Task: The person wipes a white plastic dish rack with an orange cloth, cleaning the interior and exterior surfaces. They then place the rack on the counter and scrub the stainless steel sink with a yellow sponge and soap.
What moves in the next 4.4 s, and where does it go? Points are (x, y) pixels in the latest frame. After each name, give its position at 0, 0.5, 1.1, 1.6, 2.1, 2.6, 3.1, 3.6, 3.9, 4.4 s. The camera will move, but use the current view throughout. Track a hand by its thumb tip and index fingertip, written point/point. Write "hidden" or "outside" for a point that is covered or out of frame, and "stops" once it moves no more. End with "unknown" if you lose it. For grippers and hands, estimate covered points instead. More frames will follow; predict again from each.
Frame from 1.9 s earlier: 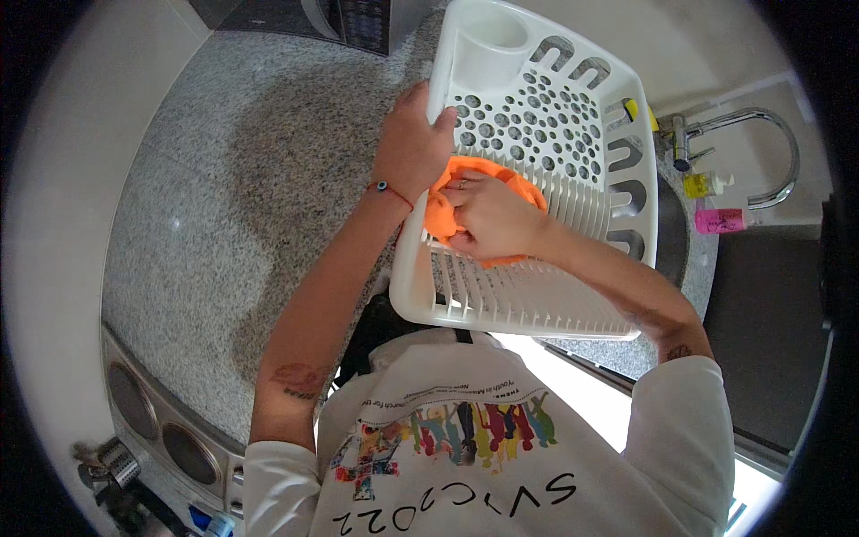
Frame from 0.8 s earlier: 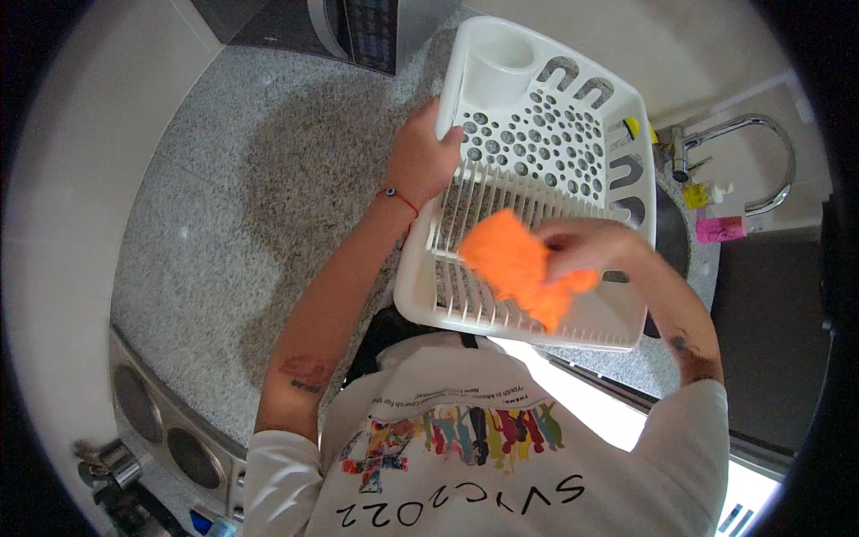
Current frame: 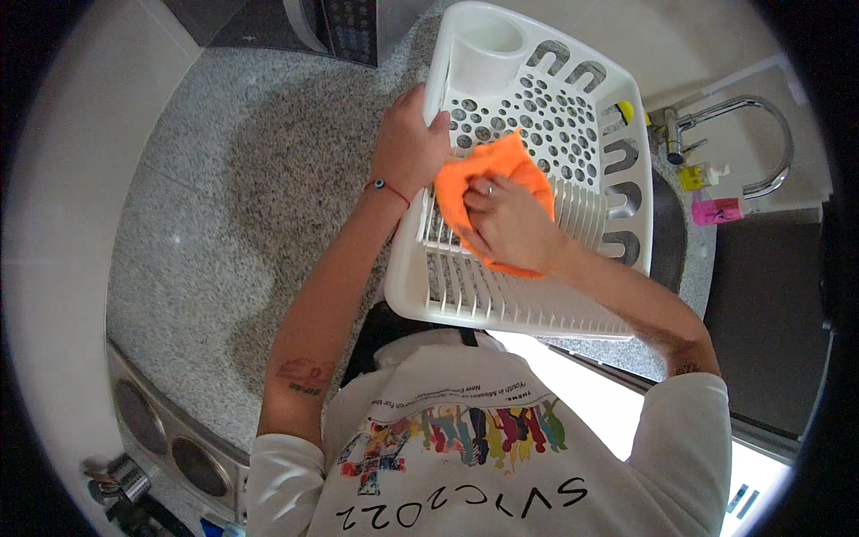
white plastic dish rack: (523, 179) (515, 177) (528, 181) (525, 182) (532, 186) (542, 190) (525, 178) (521, 189) stops
orange cloth: (494, 192) (537, 191) (512, 213) (531, 172) (503, 251) (625, 210) (551, 197) (548, 204) (533, 209) (564, 183)
left hand: (444, 115)/(432, 96) (433, 114)/(422, 83) (430, 117)/(428, 82) (435, 119)/(429, 88) (445, 92)/(426, 62) (618, 122)/(609, 112) (441, 95)/(416, 65) (445, 92)/(432, 71) stops
right hand: (465, 233)/(480, 220) (514, 167)/(526, 161) (484, 257)/(487, 246) (503, 183)/(512, 159) (520, 269)/(523, 252) (728, 179)/(697, 164) (508, 180)/(516, 160) (515, 208)/(516, 189) (496, 279)/(493, 262) (521, 203)/(530, 177)

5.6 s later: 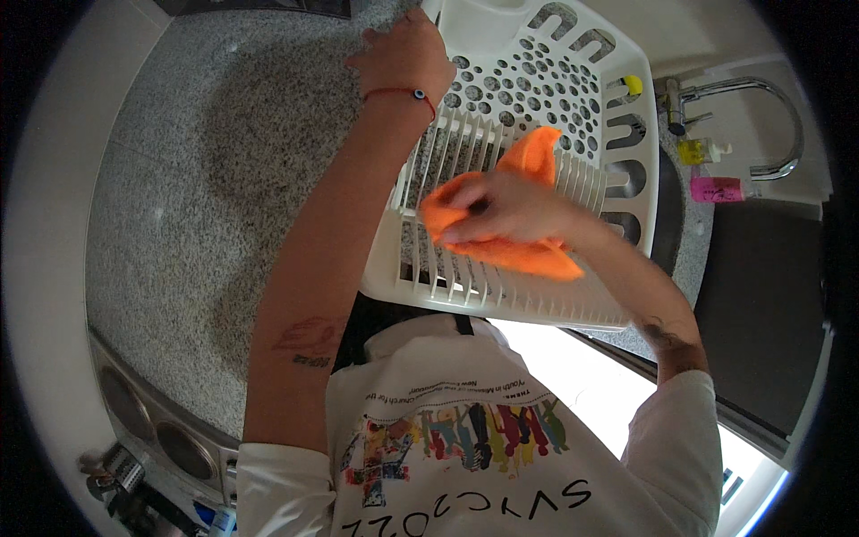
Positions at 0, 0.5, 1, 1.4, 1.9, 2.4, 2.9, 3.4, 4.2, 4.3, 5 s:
white plastic dish rack: (513, 150) (511, 148) (506, 150) (505, 152) (504, 159) (502, 158) (508, 161) (503, 162) (494, 183) (490, 183) (488, 172)
orange cloth: (503, 215) (498, 193) (480, 188) (595, 278) (488, 262) (590, 298) (503, 286) (553, 195) (596, 269) (595, 270) (615, 323)
left hand: (430, 51)/(410, 33) (425, 46)/(401, 23) (420, 44)/(398, 21) (417, 41)/(398, 12) (416, 37)/(397, 6) (412, 39)/(395, 12) (416, 41)/(400, 16) (418, 37)/(402, 10) (430, 32)/(433, 1) (432, 34)/(434, 4) (437, 29)/outside
right hand: (455, 240)/(460, 227) (450, 167)/(451, 149) (432, 187)/(422, 168) (587, 252)/(569, 236) (459, 309)/(477, 238) (604, 325)/(605, 263) (515, 347)/(504, 298) (533, 206)/(540, 170) (556, 325)/(555, 305) (543, 324)/(542, 304) (586, 379)/(590, 356)

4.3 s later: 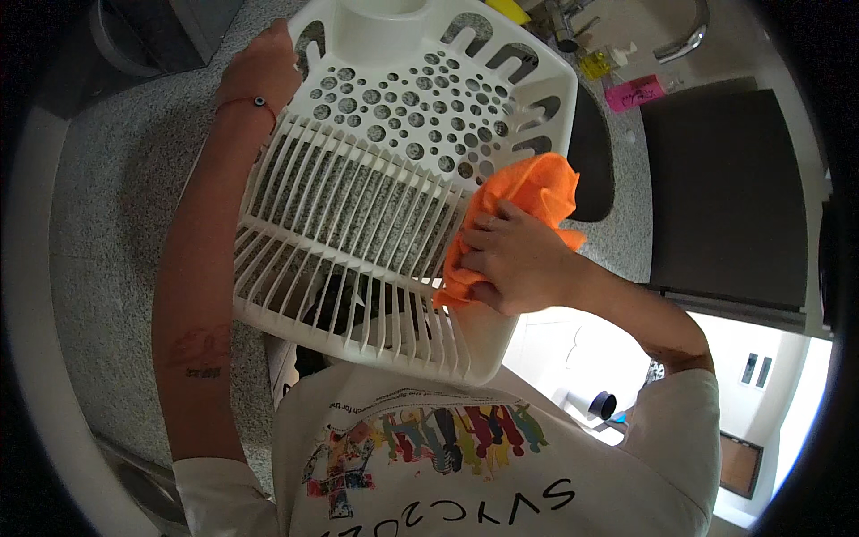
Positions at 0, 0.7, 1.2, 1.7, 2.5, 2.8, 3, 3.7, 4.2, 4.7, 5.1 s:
white plastic dish rack: (392, 175) (386, 165) (383, 146) (367, 177) (359, 179) (358, 181) (356, 180) (362, 179) (366, 170) stops
orange cloth: (515, 222) (550, 267) (511, 145) (426, 143) (408, 72) (411, 75) (411, 84) (410, 112) (405, 55) (479, 45) (418, 23)
left hand: (289, 59)/(283, 29) (291, 52)/(280, 26) (287, 46)/(279, 19) (312, 54)/(310, 25) (318, 55)/(319, 31) (322, 53)/(322, 25) (321, 54)/(321, 28) (324, 55)/(323, 28) (322, 52)/(323, 26) (321, 58)/(323, 27) (315, 58)/(314, 30)
right hand: (480, 291)/(474, 272) (539, 332)/(534, 308) (532, 118)/(523, 107) (394, 128)/(399, 113) (377, 101)/(371, 79) (361, 92)/(360, 76) (347, 93)/(355, 82) (378, 122)/(376, 94) (377, 36)/(407, 39) (469, 39)/(463, 13) (417, 22)/(423, 2)

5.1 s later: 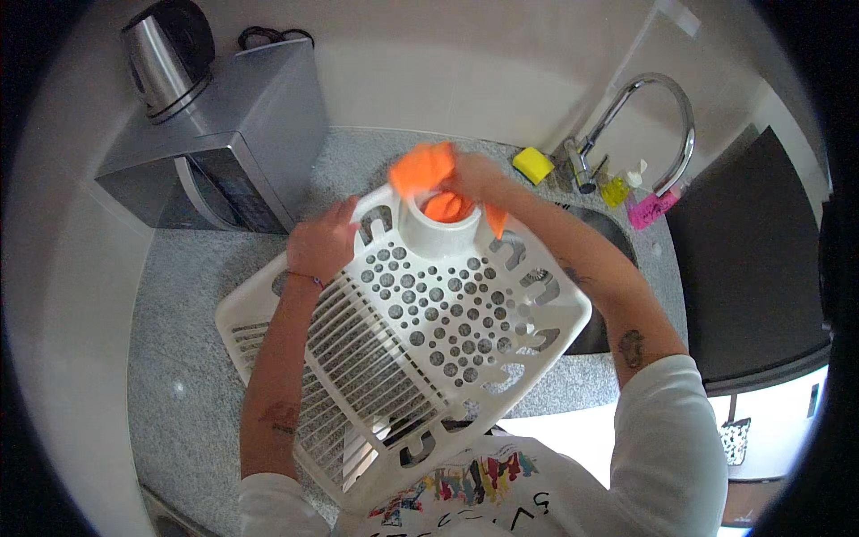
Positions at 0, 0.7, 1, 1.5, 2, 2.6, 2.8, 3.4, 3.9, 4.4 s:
orange cloth: (438, 185) (554, 271) (498, 252) (476, 162) (463, 225) (506, 199) (418, 226) (457, 225) (445, 228) (454, 282)
left hand: (350, 228)/(347, 200) (358, 226)/(358, 197) (362, 227)/(362, 199) (364, 227)/(365, 201) (370, 227)/(369, 202) (369, 227)/(373, 199) (366, 229)/(371, 201) (368, 230)/(371, 201) (371, 225)/(379, 197) (382, 227)/(388, 199)
right hand: (436, 185)/(440, 162) (562, 284)/(565, 237) (497, 278)/(491, 252) (475, 183)/(478, 157) (435, 214)/(433, 221) (491, 190)/(482, 170) (419, 242)/(419, 223) (467, 243)/(464, 235) (455, 238)/(449, 235) (450, 264)/(452, 256)

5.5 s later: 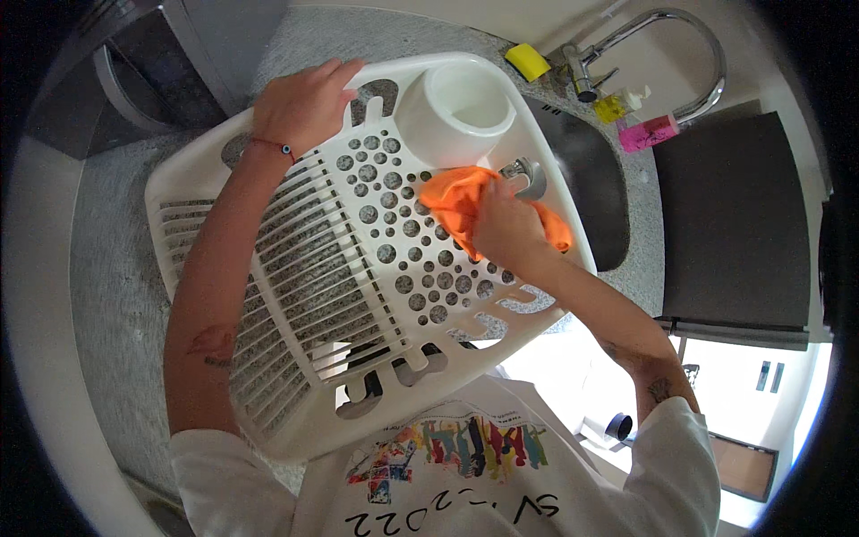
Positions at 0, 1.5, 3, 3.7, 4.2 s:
white plastic dish rack: (373, 244) (362, 251) (343, 266) (352, 257) (357, 259)
orange cloth: (476, 208) (445, 307) (434, 177) (369, 229) (371, 238)
left hand: (349, 91)/(358, 62) (376, 429)/(352, 374) (143, 316)/(114, 306) (159, 308)/(145, 294) (162, 305)/(147, 294)
right hand: (483, 225)/(495, 193) (472, 327)/(442, 307) (397, 194)/(388, 153) (350, 269)/(341, 246) (383, 287)/(357, 278)

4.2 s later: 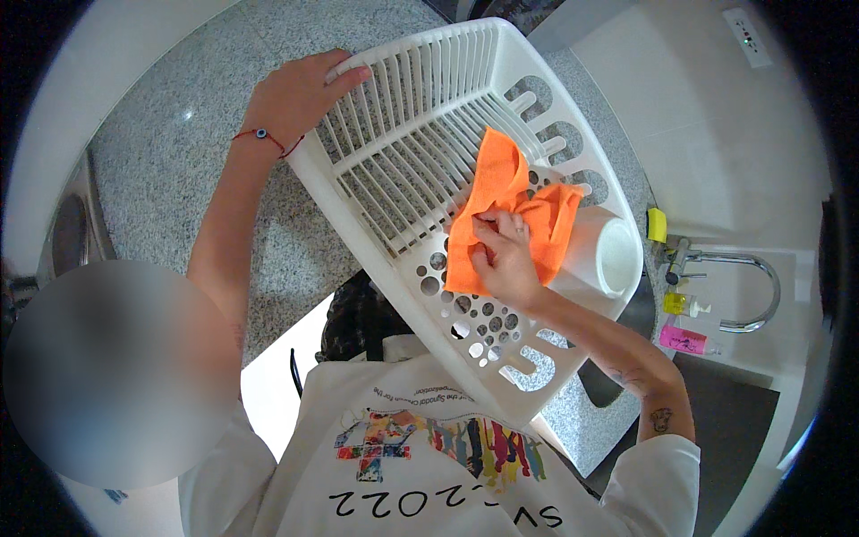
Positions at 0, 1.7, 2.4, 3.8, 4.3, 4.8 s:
white plastic dish rack: (467, 222) (460, 212) (456, 214) (452, 209) (439, 223) (432, 223)
orange cloth: (510, 215) (483, 214) (473, 213) (457, 221) (485, 308) (527, 283)
left hand: (365, 75)/(342, 60) (353, 62)/(332, 56) (350, 64)/(329, 59) (338, 60)/(314, 51) (334, 56)/(301, 41) (330, 59)/(297, 43)
right hand: (480, 251)/(472, 228) (452, 269)/(437, 244) (443, 272)/(426, 247) (413, 283)/(402, 258) (471, 373)/(485, 360) (537, 333)/(544, 331)

